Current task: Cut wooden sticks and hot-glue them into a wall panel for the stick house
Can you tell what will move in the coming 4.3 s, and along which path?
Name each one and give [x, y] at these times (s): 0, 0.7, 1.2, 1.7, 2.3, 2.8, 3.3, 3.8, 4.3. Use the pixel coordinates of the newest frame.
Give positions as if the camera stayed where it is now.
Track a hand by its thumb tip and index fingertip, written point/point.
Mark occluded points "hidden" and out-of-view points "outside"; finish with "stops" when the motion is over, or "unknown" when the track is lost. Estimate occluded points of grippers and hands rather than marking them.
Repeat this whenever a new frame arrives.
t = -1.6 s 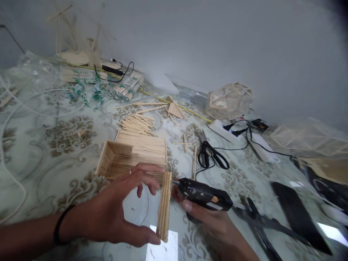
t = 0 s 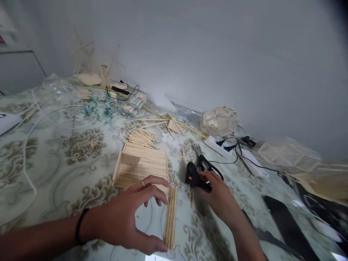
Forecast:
narrow glued wooden stick panel: [171, 217] [168, 213] [164, 203] [161, 200] [161, 196] [161, 196] [162, 197] [163, 201] [164, 204]
black hot glue gun: [196, 178] [194, 170] stops
single wooden stick: hidden hidden [189, 174] [181, 205] [192, 199] [186, 196] [181, 205] [174, 207] [173, 207]
left hand: [164, 254]/[166, 207] [164, 255]/[163, 208] [155, 227]/[159, 197] [150, 215]/[160, 195] [152, 212]/[160, 191] [153, 213]/[161, 190] [153, 216]/[161, 190] [155, 222]/[165, 191] [154, 225]/[167, 192]
right hand: [197, 182]/[198, 177] [152, 144]/[153, 139] [189, 173]/[183, 171] [179, 184]/[178, 186] [187, 224]/[184, 177] [188, 222]/[183, 176] [172, 228]/[177, 180] [164, 234]/[171, 180] [164, 236]/[170, 179]

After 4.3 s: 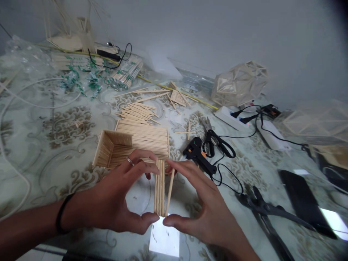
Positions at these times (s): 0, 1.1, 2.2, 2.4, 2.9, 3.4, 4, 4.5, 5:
narrow glued wooden stick panel: [160, 188] [163, 192] [160, 192] [155, 195] [151, 200] stops
left hand: [149, 209]/[162, 176] [151, 215]/[165, 180] [148, 213]/[166, 167] [147, 213]/[161, 173] [143, 212]/[158, 183] [142, 208]/[159, 183] [144, 206]/[159, 182] [142, 207]/[160, 178] [143, 207]/[160, 182]
right hand: [159, 221]/[167, 160] [158, 227]/[175, 151] [157, 227]/[163, 166] [167, 222]/[164, 171] [161, 220]/[158, 185] [159, 210]/[158, 183] [160, 209]/[157, 189] [157, 210]/[159, 184] [157, 211]/[161, 192]

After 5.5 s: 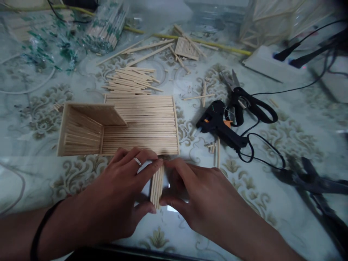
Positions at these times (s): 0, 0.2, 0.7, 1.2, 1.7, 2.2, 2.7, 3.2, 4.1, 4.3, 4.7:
left hand: [146, 195]/[165, 164] [149, 194]/[165, 165] [151, 193]/[163, 177] [153, 193]/[161, 177] [150, 194]/[161, 181] [149, 190]/[164, 174] [150, 196]/[164, 164] [150, 197]/[165, 164] [147, 193]/[168, 169] [148, 193]/[166, 173] [149, 194]/[167, 175]
right hand: [167, 193]/[165, 175] [166, 195]/[166, 175] [171, 178]/[162, 168] [172, 183]/[160, 164] [170, 179]/[157, 164] [171, 182]/[163, 169] [170, 179]/[165, 171] [168, 196]/[161, 167] [165, 199]/[161, 170] stops

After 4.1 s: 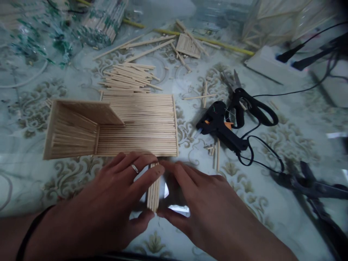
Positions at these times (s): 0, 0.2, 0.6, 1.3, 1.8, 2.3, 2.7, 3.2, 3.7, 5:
narrow glued wooden stick panel: [153, 188] [153, 189] [153, 189] [154, 188] [150, 177] [146, 167] [148, 171] [147, 172] [148, 174] [153, 194]
left hand: [144, 197]/[166, 172] [145, 196]/[164, 177] [146, 198]/[165, 178] [145, 197]/[167, 169] [145, 192]/[155, 157] [147, 186]/[146, 148] [148, 190]/[149, 151] [147, 189]/[149, 153] [143, 186]/[150, 151] [147, 210]/[168, 178]
right hand: [162, 203]/[159, 172] [163, 202]/[158, 172] [161, 202]/[158, 171] [170, 176]/[156, 163] [171, 177]/[158, 173] [162, 208]/[161, 220] [164, 206]/[158, 209] [162, 214]/[156, 221] [173, 207]/[165, 216] [187, 172]/[189, 179]

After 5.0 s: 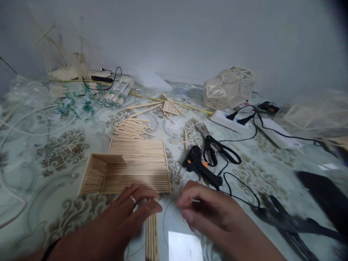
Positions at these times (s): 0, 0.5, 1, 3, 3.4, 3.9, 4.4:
narrow glued wooden stick panel: [152, 232] [151, 233] [152, 231] hidden [146, 228] [153, 229] [156, 225]
left hand: [147, 255]/[164, 213] [142, 242]/[164, 219] [143, 248]/[164, 213] unknown
right hand: [177, 206]/[179, 213] [217, 176]/[217, 174] [209, 176]/[201, 163] [196, 178]/[205, 186] [223, 170]/[228, 171] [248, 165]/[219, 143] outside/[153, 182]

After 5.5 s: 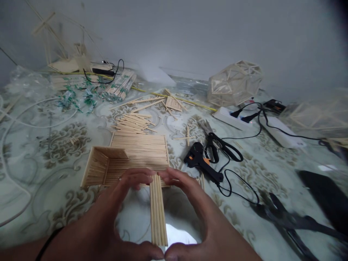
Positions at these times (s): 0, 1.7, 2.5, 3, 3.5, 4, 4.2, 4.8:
narrow glued wooden stick panel: [158, 212] [148, 212] [152, 190] [151, 191] [152, 192] [152, 193] [153, 195] [154, 197]
black hot glue gun: [201, 162] [233, 155] [206, 217] [201, 213] [199, 213] [198, 209] [198, 208] [199, 203]
left hand: [152, 249]/[148, 182] [141, 239]/[153, 186] [153, 219]/[148, 177] [151, 218]/[150, 177] [150, 222]/[146, 187] [150, 224]/[146, 187] [150, 227]/[148, 187] [150, 231]/[146, 191]
right hand: [160, 258]/[165, 170] [212, 159]/[207, 164] [188, 249]/[192, 226] [183, 237]/[172, 205] [181, 238]/[172, 203] [178, 228]/[169, 199] [177, 224]/[169, 199] [178, 216]/[170, 194]

